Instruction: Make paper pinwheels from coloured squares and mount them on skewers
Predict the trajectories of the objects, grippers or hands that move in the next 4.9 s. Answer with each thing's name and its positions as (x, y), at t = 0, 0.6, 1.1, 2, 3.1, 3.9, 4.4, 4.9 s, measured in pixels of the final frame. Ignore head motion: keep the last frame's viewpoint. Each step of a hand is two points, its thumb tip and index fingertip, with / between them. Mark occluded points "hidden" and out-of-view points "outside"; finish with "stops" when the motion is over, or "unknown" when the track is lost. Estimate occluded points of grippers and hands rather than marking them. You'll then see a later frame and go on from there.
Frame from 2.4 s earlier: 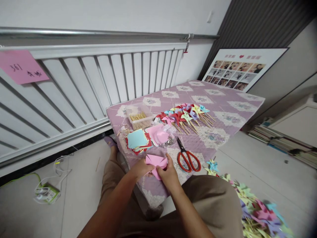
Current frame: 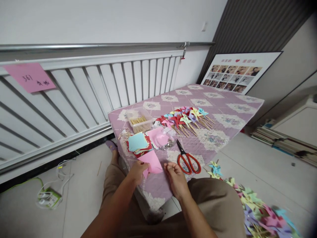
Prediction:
right hand: (168, 164)/(168, 165) (162, 174)/(159, 171) (160, 173)/(157, 173) (155, 169)/(157, 173) (154, 168)/(156, 167) (155, 168)/(156, 153) (154, 168)/(157, 153) (155, 169)/(159, 154)

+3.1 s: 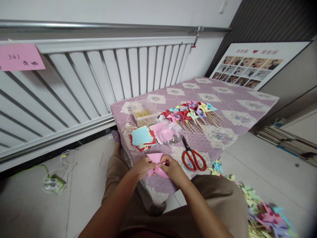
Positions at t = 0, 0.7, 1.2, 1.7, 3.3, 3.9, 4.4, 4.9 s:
pink paper pinwheel: (157, 165) (157, 164) (157, 164) (159, 164) (166, 162) (167, 161) (167, 160) (156, 159)
left hand: (158, 166)/(158, 165) (158, 162)/(159, 162) (157, 166)/(156, 166) (156, 167)/(155, 168) (156, 159)/(156, 156) (170, 162)/(168, 162) (169, 162)/(169, 162) (156, 160)/(157, 158)
right hand: (159, 164)/(162, 163) (160, 164)/(161, 149) (160, 164)/(163, 148) (160, 165)/(164, 150) (168, 162)/(174, 153) (169, 161)/(177, 154) (169, 161)/(176, 154) (171, 162)/(172, 157)

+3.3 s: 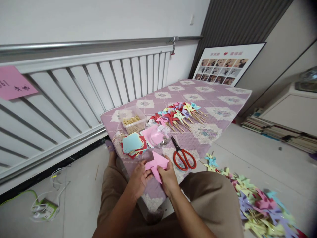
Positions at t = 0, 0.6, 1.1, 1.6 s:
pink paper pinwheel: (156, 165) (158, 164) (157, 163) (146, 164)
left hand: (145, 164)/(146, 161) (159, 165)/(158, 165) (159, 164)/(159, 165) (146, 165)/(147, 163)

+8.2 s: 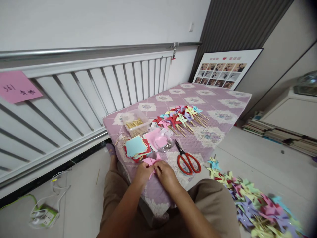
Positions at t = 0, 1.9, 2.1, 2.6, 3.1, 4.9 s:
right hand: (156, 167)/(154, 170) (155, 166)/(157, 165) (154, 166)/(157, 155) (153, 167)/(153, 168) stops

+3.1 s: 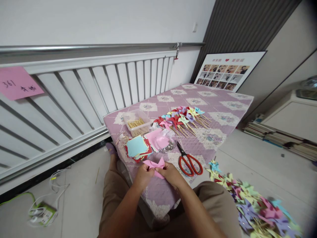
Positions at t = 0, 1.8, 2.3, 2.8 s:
right hand: (155, 169)/(155, 169) (155, 169)/(155, 170) (156, 169)/(155, 170) (167, 159)/(165, 164)

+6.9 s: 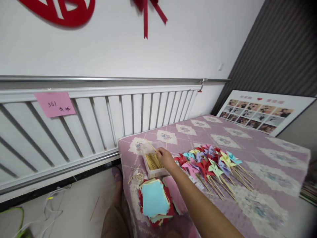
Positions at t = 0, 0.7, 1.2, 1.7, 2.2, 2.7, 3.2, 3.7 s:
pink paper pinwheel: hidden outside (185, 235) (197, 236) outside outside outside outside
wooden skewer: (156, 150) (197, 222) outside outside outside outside outside outside
left hand: (149, 171)/(153, 173) outside (181, 231)/(180, 222) outside/(191, 226) outside outside outside outside
right hand: (156, 152)/(155, 155) outside outside outside outside outside outside outside

